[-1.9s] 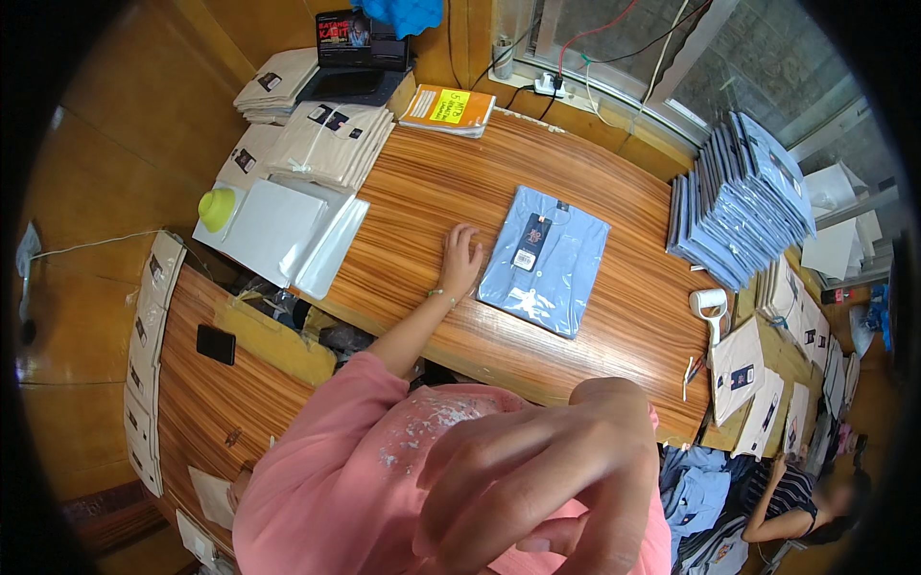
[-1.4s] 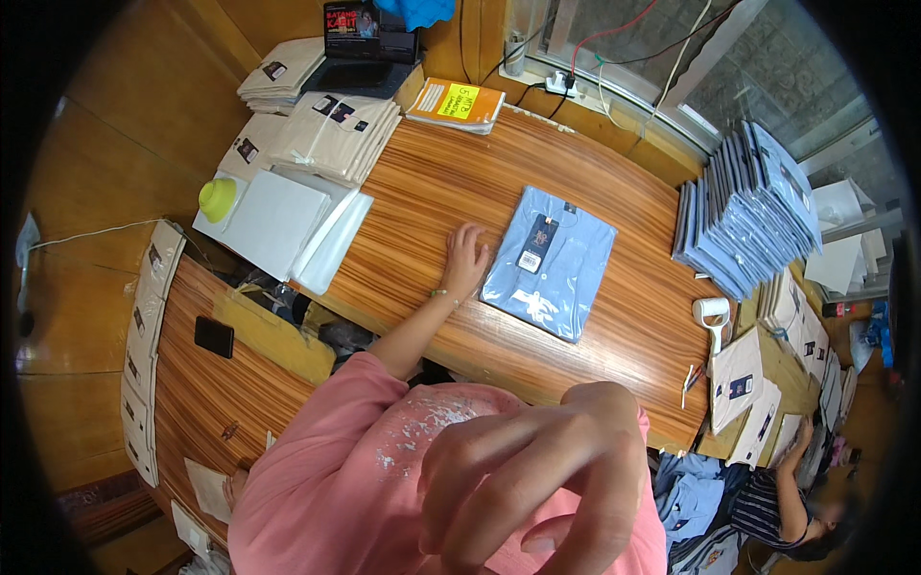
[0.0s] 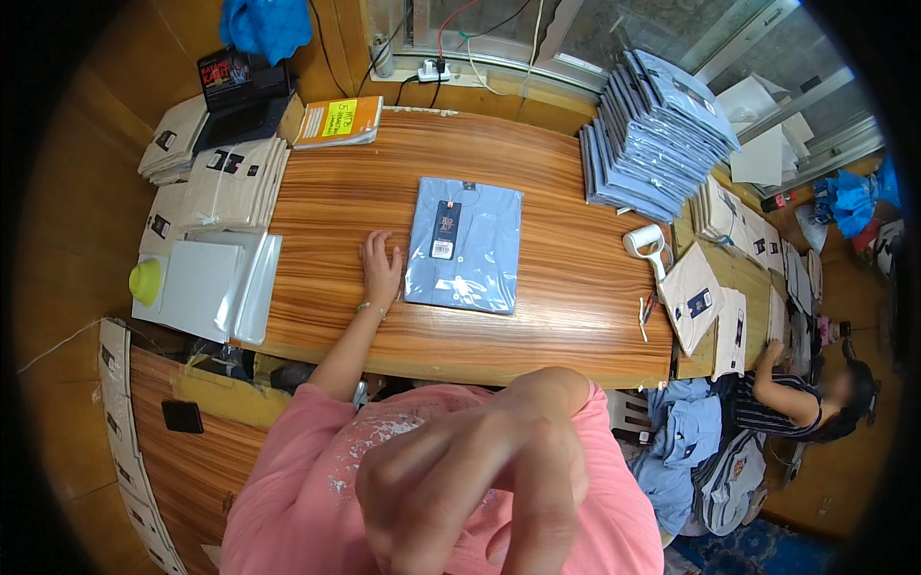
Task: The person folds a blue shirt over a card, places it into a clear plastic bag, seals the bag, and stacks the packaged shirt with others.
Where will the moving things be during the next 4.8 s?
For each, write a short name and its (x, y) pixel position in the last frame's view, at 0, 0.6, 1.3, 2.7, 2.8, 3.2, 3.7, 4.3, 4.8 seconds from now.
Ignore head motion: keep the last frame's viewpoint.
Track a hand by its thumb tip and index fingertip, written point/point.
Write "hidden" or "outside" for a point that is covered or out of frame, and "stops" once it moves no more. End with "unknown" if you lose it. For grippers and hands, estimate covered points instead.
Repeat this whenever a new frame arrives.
left hand: (395, 248)/(389, 234) (397, 248)/(386, 232) (372, 235)/(362, 224) (457, 196)/(458, 184) (455, 195)/(455, 182) (446, 197)/(445, 184) (446, 196)/(446, 182) (443, 198)/(442, 184) (515, 175)/(512, 154)
right hand: outside outside (486, 333)/(471, 337) (471, 185)/(489, 168) (513, 164)/(531, 150) (644, 188)/(627, 172) (666, 155)/(646, 145) stops

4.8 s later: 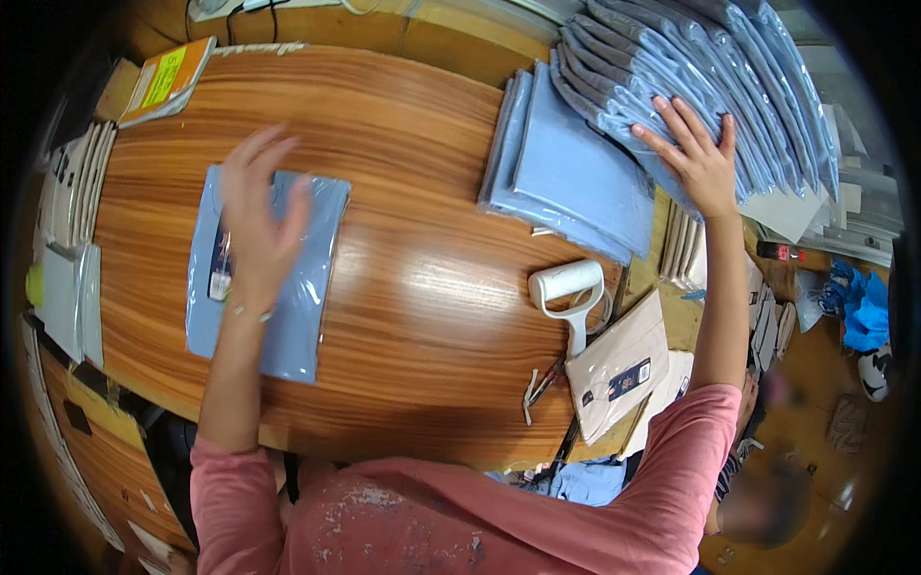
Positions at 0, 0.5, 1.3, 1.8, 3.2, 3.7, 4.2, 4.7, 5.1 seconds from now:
tall stack of bagged blue shirts: (698, 101) (694, 98) (701, 95) (705, 92) (669, 96) (625, 127) (617, 123) (628, 129) (631, 134)
bagged blue shirt: hidden hidden (388, 102) (372, 91) stops
small stack of bagged blue shirts: (576, 165) (570, 169) (383, 144) (365, 140) stops
left hand: (301, 176)/(291, 137) (554, 143)/(515, 135) (423, 74)/(386, 20) (664, 85)/(645, 99) (614, 24)/(633, 74) (537, 130)/(524, 115) (588, 135)/(543, 103) (632, 70)/(570, 36) (541, 245)/(530, 211)
right hand: (657, 150)/(631, 125) (659, 146)/(636, 119) (652, 146)/(625, 121) (664, 165)/(642, 127) (721, 165)/(690, 154) (677, 204)/(652, 189) (689, 203)/(660, 187) (721, 169)/(702, 154) (691, 253)/(674, 258)

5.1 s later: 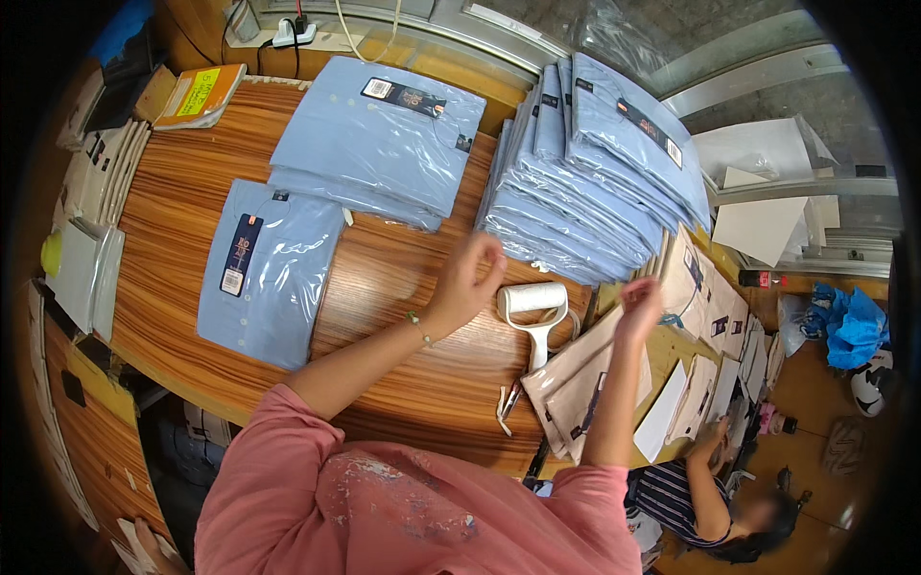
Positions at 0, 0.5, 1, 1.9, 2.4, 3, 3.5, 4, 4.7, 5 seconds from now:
bagged blue shirt: (271, 272) (271, 272) (209, 284) (366, 131) (415, 94) (408, 91) (401, 130) stops
small stack of bagged blue shirts: (367, 175) (367, 175) (367, 175) (362, 149) (359, 134) (352, 125) (332, 173) stops
bundle of bagged blue shirts: hidden hidden hidden hidden (330, 172) (317, 194) (307, 380) (272, 347) stops
bagged blue shirt: hidden hidden hidden hidden hidden hidden (303, 379) (266, 349) stops
white cloth tie strip: (347, 217) (347, 217) (347, 217) (347, 217) (347, 217) (348, 236) (297, 379) (270, 342) (289, 326) (169, 291)
left hand: (507, 265)/(501, 237) (433, 316)/(434, 299) (222, 326)/(211, 290) (123, 214)/(117, 163) (293, 203)/(293, 179) (308, 226)/(317, 217) (241, 311)/(253, 276) (237, 345)/(230, 286) (269, 335)/(268, 327) (192, 306)/(193, 293)
right hand: (656, 279)/(641, 283) (551, 317)/(544, 322) (352, 238)/(342, 230) (399, 200)/(414, 188) (410, 149)/(421, 170) (408, 154)/(410, 161) (385, 388)/(406, 381) (345, 359)/(362, 342) (384, 389)/(395, 389) (323, 357)/(353, 357)

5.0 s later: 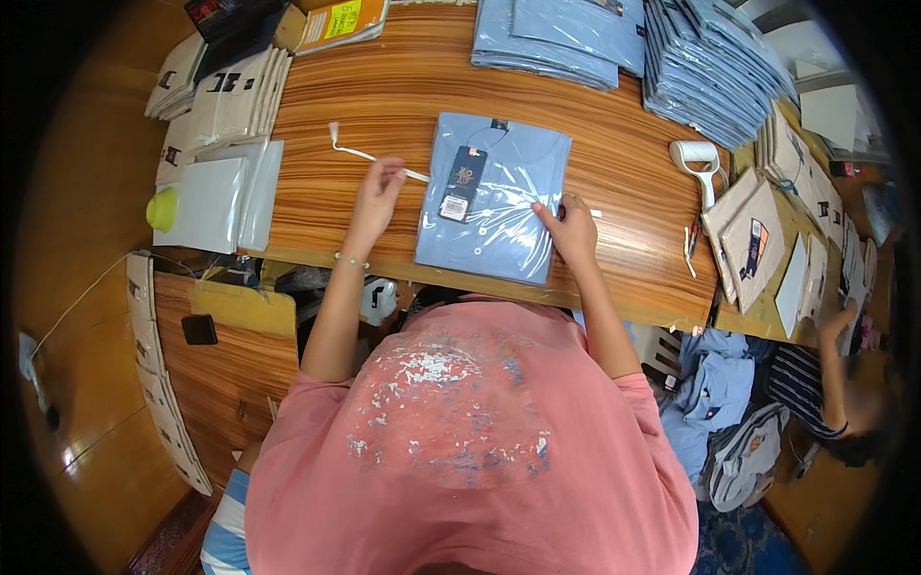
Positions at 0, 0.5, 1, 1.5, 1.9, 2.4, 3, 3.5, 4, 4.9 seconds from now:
bagged blue shirt: (578, 22) (578, 22) (578, 22) (578, 22) (578, 22) (570, 13) (521, 98) (504, 132) (487, 191) (500, 189)
bagged blue shirt: hidden hidden hidden hidden hidden hidden (536, 29) (536, 29) (536, 29) (543, 64)
bagged blue shirt: (494, 197) (587, 244) (663, 265) (494, 199) (492, 198) (494, 215) (494, 215) (494, 215) hidden hidden
left hand: (401, 168)/(397, 161) (431, 181)/(428, 168) (444, 187)/(439, 162) (431, 181)/(434, 181) (439, 191)/(428, 179) (425, 181)/(399, 162) (508, 123)/(502, 113) (461, 129)/(462, 105) (433, 221)/(427, 192) (472, 113)/(474, 108)
right hand: (538, 207)/(560, 210) (642, 257)/(639, 249) (697, 271)/(705, 251) (556, 208)/(567, 193) (593, 153)/(595, 136) (621, 73)/(601, 45) (596, 91)/(602, 83) (589, 140)/(578, 140) (574, 214)/(574, 211) (556, 110)/(555, 107)

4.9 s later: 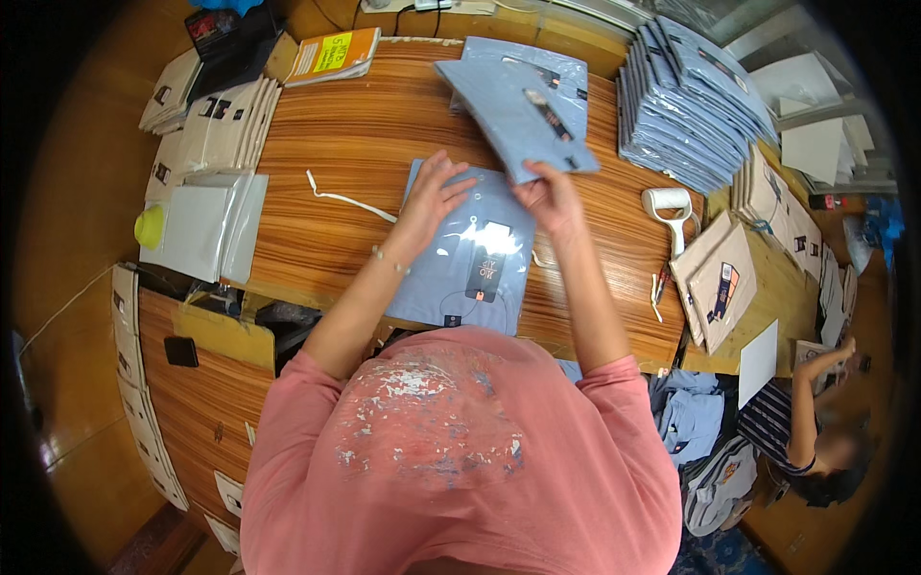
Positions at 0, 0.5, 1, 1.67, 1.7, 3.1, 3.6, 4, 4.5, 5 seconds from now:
bagged blue shirt: (518, 118) (484, 185) (460, 252) (462, 248) (462, 248) hidden hidden hidden hidden hidden
small stack of bagged blue shirts: (535, 79) (535, 79) (535, 79) (566, 98) (566, 99) (465, 245) stops
left hand: (446, 165)/(450, 157) (428, 176)/(427, 137) (403, 264)/(394, 222) (403, 250)/(391, 219) (403, 250)/(391, 219) (416, 256)/(408, 209) (416, 280)/(411, 256) (416, 279)/(411, 258) (452, 181)/(435, 136) (470, 205)/(469, 177)
right hand: (529, 161)/(529, 157) (563, 192)/(537, 191) (583, 192)/(581, 186) (599, 107)/(595, 105) (602, 107)/(593, 102) (537, 248)/(542, 237) (527, 300)/(529, 289) (521, 301)/(520, 293) (515, 189)/(542, 150) (477, 199)/(488, 172)

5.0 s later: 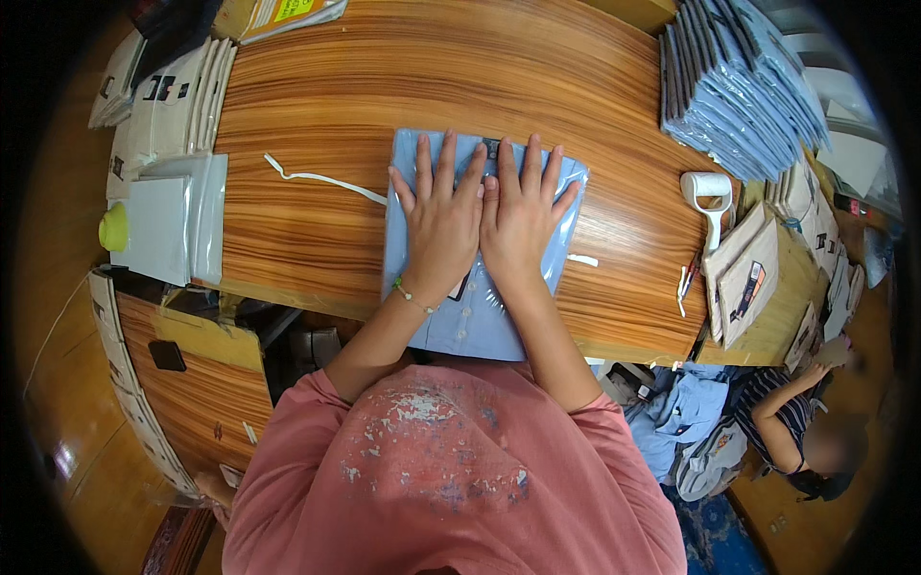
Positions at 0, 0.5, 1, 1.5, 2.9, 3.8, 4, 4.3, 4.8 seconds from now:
left hand: (481, 188)/(479, 149) (477, 192)/(474, 154) (486, 160)/(485, 126) (482, 115)/(480, 89) (484, 118)/(476, 119) (486, 117)/(474, 114) (483, 112)/(476, 113) (485, 106)/(479, 108) (479, 106)/(471, 108)
right hand: (491, 179)/(505, 142) (483, 186)/(500, 148) (492, 149)/(509, 120) (512, 110)/(536, 86) (497, 121)/(507, 116) (492, 119)/(492, 112) (492, 116)/(492, 111) (498, 104)/(497, 109) (492, 97)/(504, 89)

